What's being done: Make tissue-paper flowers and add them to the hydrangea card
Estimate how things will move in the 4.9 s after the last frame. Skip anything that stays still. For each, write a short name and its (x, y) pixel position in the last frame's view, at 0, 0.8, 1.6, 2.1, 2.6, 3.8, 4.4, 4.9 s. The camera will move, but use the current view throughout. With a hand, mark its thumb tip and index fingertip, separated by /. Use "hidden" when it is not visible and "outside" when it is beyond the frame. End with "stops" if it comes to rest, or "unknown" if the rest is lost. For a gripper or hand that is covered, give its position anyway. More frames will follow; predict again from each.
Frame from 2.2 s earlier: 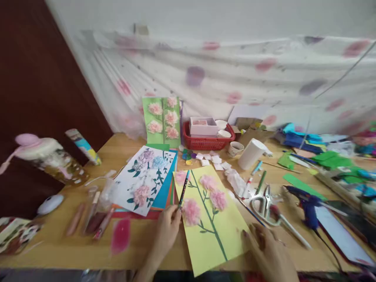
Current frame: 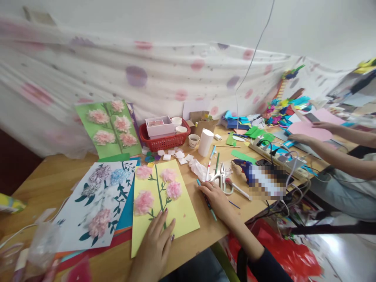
black marker with teal cap: (207, 201) (196, 192) stops
white marker with red end: (208, 170) (211, 165) (217, 229) (239, 205) (247, 201) (196, 203) stops
red marker cap: (209, 164) hidden (200, 244) (170, 242) hidden hidden hidden hidden
left hand: (168, 234)/(176, 220) (170, 231)/(176, 220) (196, 248)/(196, 262) (168, 233)/(172, 242) (201, 248)/(209, 246) (184, 254)/(187, 237) (187, 244)/(188, 232) (187, 244)/(187, 232)
right hand: (204, 192)/(195, 190) (211, 171)/(212, 176) (189, 226)/(189, 229) (219, 196)/(217, 192) (232, 186)/(224, 194) (172, 205)/(185, 209) (175, 204)/(187, 209) (181, 207)/(189, 212)

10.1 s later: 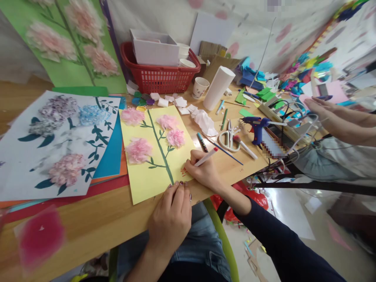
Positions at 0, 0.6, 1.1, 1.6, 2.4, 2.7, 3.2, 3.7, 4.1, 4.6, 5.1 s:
white marker with red end: (204, 158) (204, 157) (214, 150) (210, 157) (210, 157) (210, 156) (207, 160) (206, 162) (210, 158) (216, 158) (219, 158)
right hand: (189, 163)/(199, 167) (187, 163)/(198, 166) (193, 145)/(202, 159) (188, 162)/(201, 166) (193, 164)/(203, 166) (193, 163)/(203, 165) (187, 164)/(199, 169) (190, 167)/(202, 169) (190, 151)/(193, 157) (187, 156)/(202, 163) (195, 153)/(206, 162)

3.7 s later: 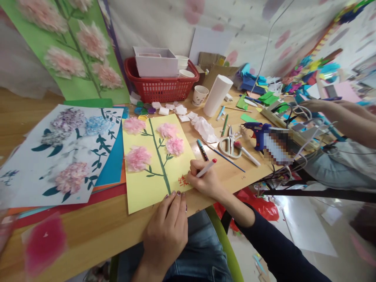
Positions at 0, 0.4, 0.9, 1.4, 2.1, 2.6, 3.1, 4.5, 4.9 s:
white marker with red end: (205, 169) (208, 166) (214, 166) (218, 166) (226, 169) (211, 168) (206, 173) (203, 171) (202, 173)
left hand: (183, 208)/(186, 197) (183, 208)/(186, 195) (182, 208)/(186, 195) (181, 207)/(185, 195) (181, 208)/(185, 196) (182, 208)/(185, 195) (190, 209)/(194, 198) (196, 207)/(199, 195) (197, 208)/(200, 196)
right hand: (189, 175)/(201, 177) (188, 159)/(192, 164) (186, 164)/(201, 170) (193, 161)/(205, 170) (201, 157)/(211, 171) (184, 167)/(196, 171) (184, 171)/(197, 178) stops

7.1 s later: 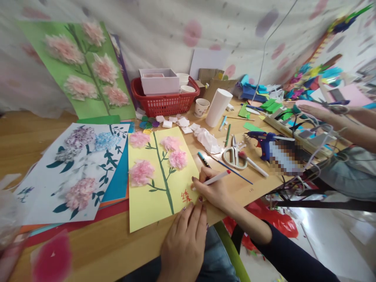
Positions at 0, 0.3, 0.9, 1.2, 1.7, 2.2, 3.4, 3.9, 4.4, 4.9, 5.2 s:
right hand: (194, 179)/(207, 186) (194, 181)/(206, 185) (194, 181)/(206, 187) (193, 182)/(205, 187) (194, 184)/(206, 189) (195, 184)/(206, 189) (199, 181)/(208, 185) (200, 186)/(210, 189) (199, 185)/(209, 188) (201, 185)/(211, 187) (199, 178)/(209, 184)

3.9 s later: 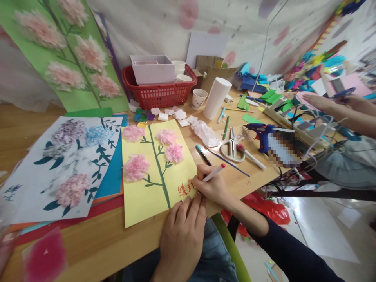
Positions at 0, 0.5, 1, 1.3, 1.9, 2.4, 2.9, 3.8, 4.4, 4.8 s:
white marker with red end: (212, 174) (212, 174) (212, 173) (214, 171) (224, 167) (221, 169) (221, 169) (218, 171) stops
left hand: (200, 214)/(205, 199) (200, 215)/(205, 202) (200, 214)/(205, 201) (201, 214)/(205, 200) (207, 210)/(212, 196) stops
right hand: (197, 180)/(208, 182) (196, 179)/(207, 181) (198, 178)/(208, 180) (196, 172)/(206, 177) (199, 159)/(206, 164) (201, 170)/(212, 177) stops

